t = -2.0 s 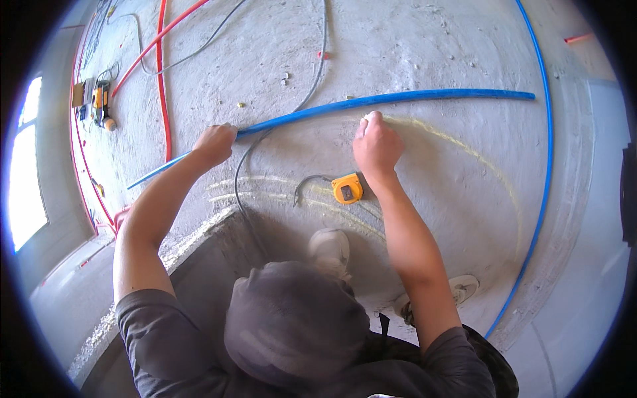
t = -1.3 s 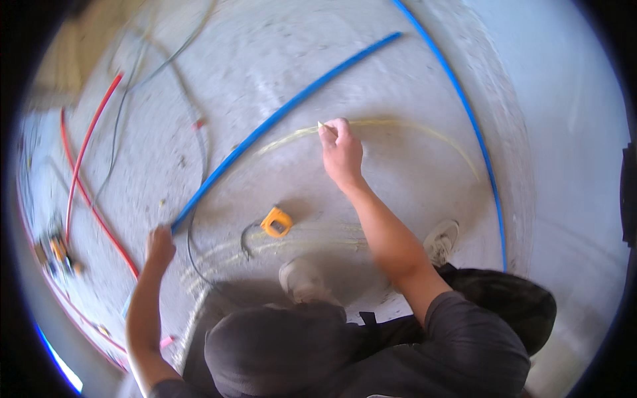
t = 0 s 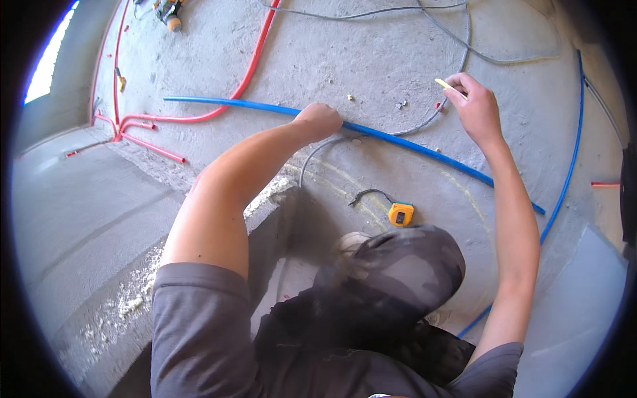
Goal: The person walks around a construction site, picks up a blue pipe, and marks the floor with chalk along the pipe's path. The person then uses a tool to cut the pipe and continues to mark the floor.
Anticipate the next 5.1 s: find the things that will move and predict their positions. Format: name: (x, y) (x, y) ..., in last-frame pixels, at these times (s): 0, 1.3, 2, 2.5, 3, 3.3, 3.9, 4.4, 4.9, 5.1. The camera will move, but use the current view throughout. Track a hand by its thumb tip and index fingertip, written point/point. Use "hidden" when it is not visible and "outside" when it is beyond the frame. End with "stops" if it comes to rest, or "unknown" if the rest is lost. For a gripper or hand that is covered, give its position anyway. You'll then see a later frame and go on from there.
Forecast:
short blue pipe: (348, 125) (324, 120) (277, 107) (275, 107) (337, 127) (333, 125) (340, 128) (327, 121) stops
yellow chalk stick: (444, 85) (369, 112) (276, 101) (313, 107) (352, 117) (376, 124) (418, 152) hidden hidden hidden
left hand: (328, 124)/(326, 126) (243, 108)/(246, 106) (251, 107)/(252, 104) (248, 109)/(251, 106) (240, 111)/(247, 107) (240, 107)/(248, 103) (238, 106)/(246, 103) (242, 106)/(248, 104) stops
right hand: (449, 88)/(451, 85) (371, 117)/(374, 110) (279, 99)/(283, 99) (289, 100)/(290, 102) (293, 104)/(293, 109) (374, 126)/(376, 131) (424, 157)/(425, 146) (299, 133)/(299, 134) (286, 126)/(288, 128) (288, 125)/(289, 127)

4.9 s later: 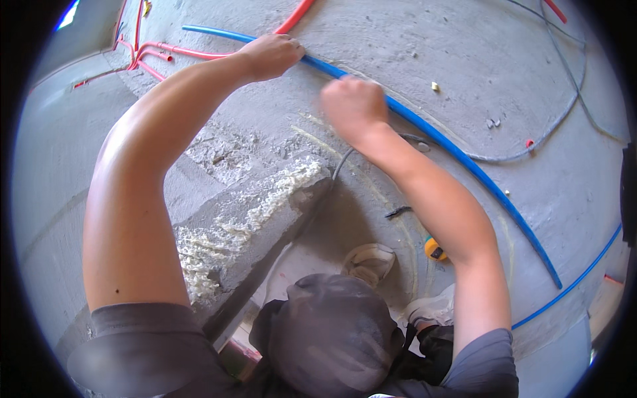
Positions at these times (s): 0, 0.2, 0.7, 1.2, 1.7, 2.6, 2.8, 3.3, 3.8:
short blue pipe: (393, 104) (401, 104) (418, 116) (420, 119) (414, 116) (447, 141) (462, 133) (584, 70) (584, 70)
yellow chalk stick: hidden hidden (429, 157) (463, 168) (416, 144) (461, 213) (482, 225) (515, 204) (543, 189)
gray electrical cable: (498, 160) (498, 160) (498, 160) (498, 160) (498, 160) (498, 160) (498, 160) (498, 160) (467, 143)
left hand: (285, 57)/(294, 54) (284, 55)/(295, 52) (281, 51)/(296, 49) (280, 50)/(293, 50) (275, 53)/(290, 51) (301, 55)/(316, 52) (318, 38)/(329, 38) (461, 42)/(465, 30) (448, 135)/(452, 130)
right hand: (338, 96)/(341, 99) (341, 96)/(342, 98) (438, 159)/(439, 162) (465, 182)/(469, 180) (418, 154)/(422, 155) (465, 224)/(468, 215) (481, 233)/(487, 227) (510, 206)/(517, 204) (539, 186)/(544, 188)

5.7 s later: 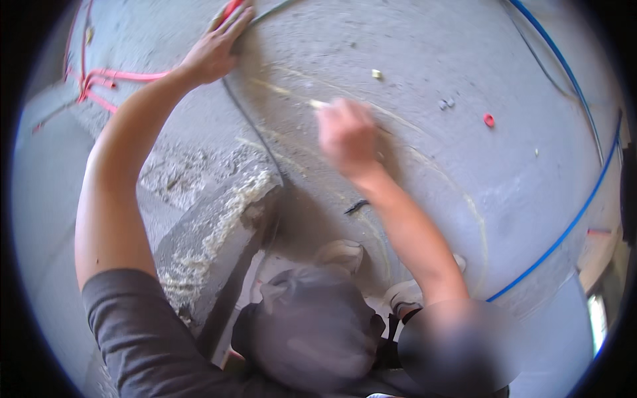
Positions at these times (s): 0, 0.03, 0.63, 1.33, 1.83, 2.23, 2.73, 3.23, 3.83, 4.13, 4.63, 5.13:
yellow chalk stick: (317, 104) (308, 100) (440, 169) (374, 128) (305, 100) (282, 92) (242, 78) (430, 135) (356, 97) (320, 80) (294, 71) (269, 63)
right hand: (325, 113)/(327, 122) (314, 109)/(318, 118) (442, 178)/(444, 174) (385, 139)/(383, 135) (317, 108)/(317, 110) (291, 98)/(291, 99) (258, 83)/(260, 84) (436, 146)/(437, 139) (371, 105)/(367, 102) (336, 88)/(330, 86) (288, 72)/(286, 72) (282, 68)/(279, 69)

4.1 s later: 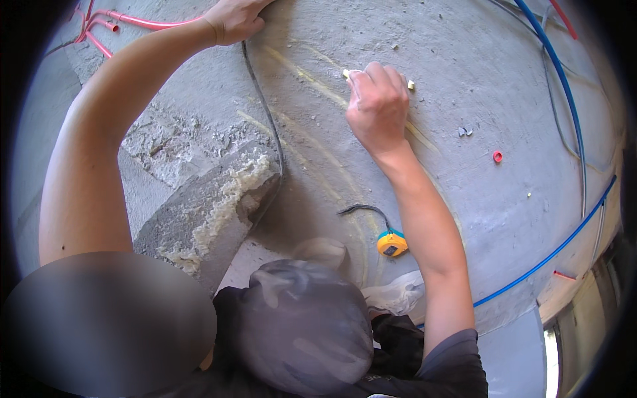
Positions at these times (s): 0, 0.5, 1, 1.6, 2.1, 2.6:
yellow chalk stick: (347, 74) (322, 56) (296, 40) (371, 94) (423, 144) (431, 148)
left hand: (257, 19)/outside (258, 19)/outside (259, 20)/outside (257, 14)/outside (258, 10)/outside (257, 5)/outside
right hand: (362, 86)/(356, 82) (314, 55)/(312, 54) (309, 50)/(306, 49) (294, 45)/(293, 46) (420, 151)/(425, 152) (427, 161)/(428, 163)

